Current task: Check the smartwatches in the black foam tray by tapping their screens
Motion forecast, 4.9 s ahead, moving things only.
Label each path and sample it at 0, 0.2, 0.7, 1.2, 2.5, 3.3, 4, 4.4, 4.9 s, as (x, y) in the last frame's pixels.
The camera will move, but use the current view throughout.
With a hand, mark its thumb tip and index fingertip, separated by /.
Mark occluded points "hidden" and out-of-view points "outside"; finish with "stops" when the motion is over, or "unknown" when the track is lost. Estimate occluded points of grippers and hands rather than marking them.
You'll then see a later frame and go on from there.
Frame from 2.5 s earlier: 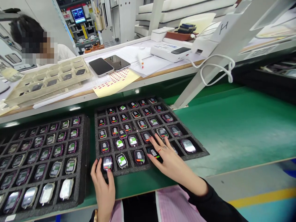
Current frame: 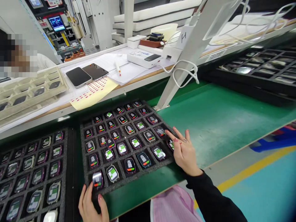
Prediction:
left hand: (99, 194)/(92, 182) (99, 194)/(92, 182) (99, 194)/(92, 183) (97, 196)/(91, 184) (97, 198)/(92, 186) (97, 199)/(92, 187) (97, 199)/(92, 187) (98, 200)/(92, 187) (98, 202)/(92, 189)
right hand: (174, 140)/(163, 132) (172, 140)/(161, 132) (174, 139)/(162, 134) (150, 123)/(145, 113) (143, 123)/(139, 117) (143, 124)/(140, 117) (156, 176)/(145, 164) (153, 177)/(141, 166) (141, 185)/(126, 175)

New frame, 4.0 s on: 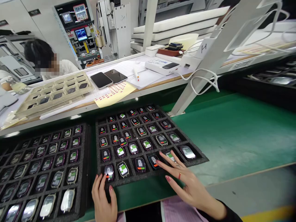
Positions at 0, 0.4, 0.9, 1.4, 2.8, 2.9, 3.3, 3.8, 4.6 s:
left hand: (108, 187)/(105, 175) (109, 189)/(105, 176) (109, 190)/(105, 177) (109, 192)/(111, 177) (112, 152)/(105, 142) (116, 151)/(110, 140) (123, 148)/(118, 139) (110, 150)/(105, 143) (110, 149)/(104, 141)
right hand: (168, 175)/(158, 161) (165, 176)/(154, 163) (151, 181)/(138, 169) (145, 180)/(135, 168) (138, 144)/(136, 128) (140, 142)/(135, 128) (139, 146)/(130, 131) (136, 146)/(130, 130) (151, 139)/(147, 125)

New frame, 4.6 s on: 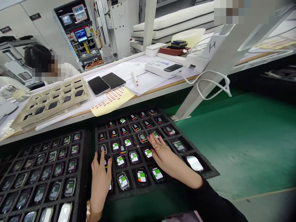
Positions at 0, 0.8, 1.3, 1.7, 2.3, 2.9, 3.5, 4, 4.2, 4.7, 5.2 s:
left hand: (109, 160)/(103, 150) (106, 162)/(98, 152) (102, 188)/(91, 178) unknown
right hand: (153, 149)/(148, 134) (184, 140)/(177, 126) (179, 146)/(171, 134) (168, 135)/(160, 125) (157, 134)/(152, 130) (154, 136)/(147, 130) (131, 142)/(123, 132) (132, 144)/(125, 133) (132, 146)/(125, 135) (132, 145)/(126, 135) (140, 124)/(135, 112)

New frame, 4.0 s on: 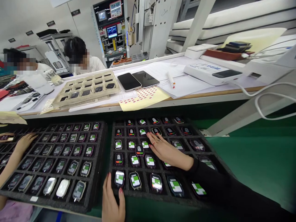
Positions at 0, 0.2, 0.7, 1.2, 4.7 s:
right hand: (151, 145)/(145, 133) (150, 147)/(145, 135) (150, 147)/(145, 135) (162, 128)/(160, 113) (158, 118)/(156, 118)

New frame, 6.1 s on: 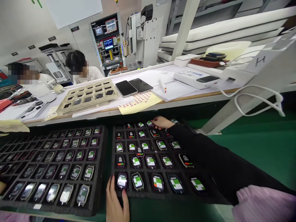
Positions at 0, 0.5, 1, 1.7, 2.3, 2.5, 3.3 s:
dark smartwatch with red and green screen buttons: (121, 161) (121, 161) (121, 161) (120, 162) (122, 163) (128, 153) (156, 149)
right hand: (151, 121)/(152, 125) (128, 155)/(125, 151) (122, 168)/(119, 157) (122, 165)/(122, 160) (119, 157)/(119, 160) (125, 147)/(125, 150) (151, 138)/(148, 141)

